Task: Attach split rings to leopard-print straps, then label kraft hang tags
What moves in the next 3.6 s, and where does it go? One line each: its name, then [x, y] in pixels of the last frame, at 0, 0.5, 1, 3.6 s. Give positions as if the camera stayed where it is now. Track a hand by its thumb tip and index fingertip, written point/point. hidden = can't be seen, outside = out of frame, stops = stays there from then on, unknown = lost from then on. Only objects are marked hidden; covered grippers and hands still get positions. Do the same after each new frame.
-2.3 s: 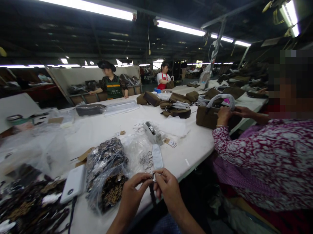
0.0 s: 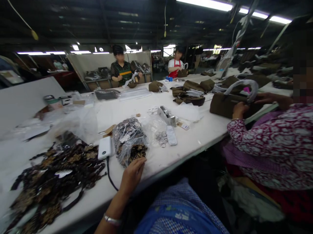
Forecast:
left hand: [143, 165]/[147, 161] [144, 168]/[149, 163] [137, 172]/[141, 166] [167, 165]/[171, 158]

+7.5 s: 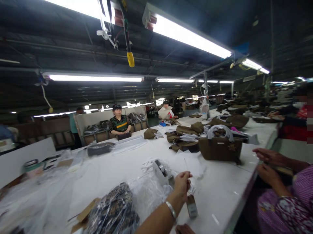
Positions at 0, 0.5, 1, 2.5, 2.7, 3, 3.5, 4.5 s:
clear plastic bag of leopard-print straps: [112, 212] [112, 212] [112, 212] [112, 212] [112, 212] [112, 212] [112, 212] [111, 233]
kraft hang tag with white barcode label: [192, 206] [190, 197] stops
left hand: [187, 170]/[188, 173] [188, 166]/[187, 166] [192, 177]/[185, 167] [170, 169]/[176, 164] [172, 170]/[175, 162] [174, 174]/[169, 156] [176, 219]/[176, 213] outside

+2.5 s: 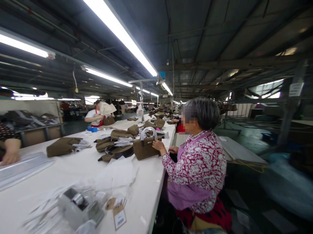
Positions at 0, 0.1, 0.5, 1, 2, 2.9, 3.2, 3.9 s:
left hand: [88, 202]/[98, 190] [91, 203]/[97, 186] [94, 206]/[88, 182] outside unknown

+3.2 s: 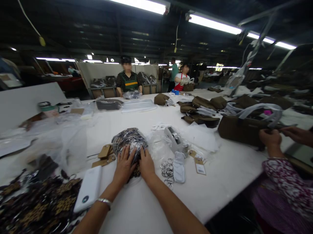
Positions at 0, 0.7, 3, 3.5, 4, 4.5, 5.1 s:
clear plastic bag of leopard-print straps: [130, 146] [130, 155] stops
bunch of metal split rings: [168, 171] [168, 173] hidden hidden [153, 173] stops
white packet of labels: [179, 168] [179, 168] hidden [175, 164] stops
left hand: [133, 161]/[135, 149] [167, 179]/[170, 167] unknown
right hand: [143, 159]/[141, 147] [203, 170]/[209, 159] unknown

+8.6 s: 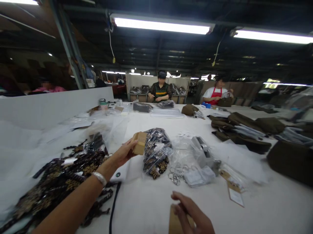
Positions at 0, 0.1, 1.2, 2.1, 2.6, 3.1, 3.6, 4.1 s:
kraft hang tag: [188, 218] [188, 218] [188, 218] [188, 218] [190, 206] [191, 217] stops
kraft hang tag: hidden hidden [206, 198] [204, 208] [205, 214] stops
stack of kraft hang tags: [140, 143] [149, 160] [164, 204] [163, 199] stops
left hand: [139, 141]/[141, 137] [147, 156]/[151, 152] [165, 196]/[168, 192] [163, 193]/[164, 189] stops
right hand: [177, 206]/[174, 194] [170, 190]/[172, 175] [212, 191]/[209, 182] [199, 231]/[192, 214] outside/[184, 214] outside/[179, 213] [185, 230]/[185, 207] outside/[200, 215]

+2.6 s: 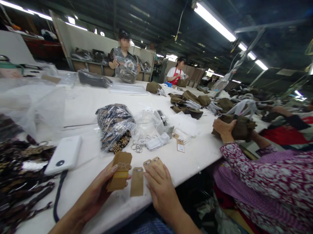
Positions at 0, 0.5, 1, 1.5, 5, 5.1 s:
kraft hang tag: [148, 166] [148, 174] stops
kraft hang tag: hidden hidden hidden hidden [149, 155] [162, 154]
right hand: [151, 185]/[142, 174] [145, 187]/[138, 175] [143, 185]/[143, 169] [153, 184]/[156, 169] [164, 147]/[158, 149] [174, 144]/[168, 143]

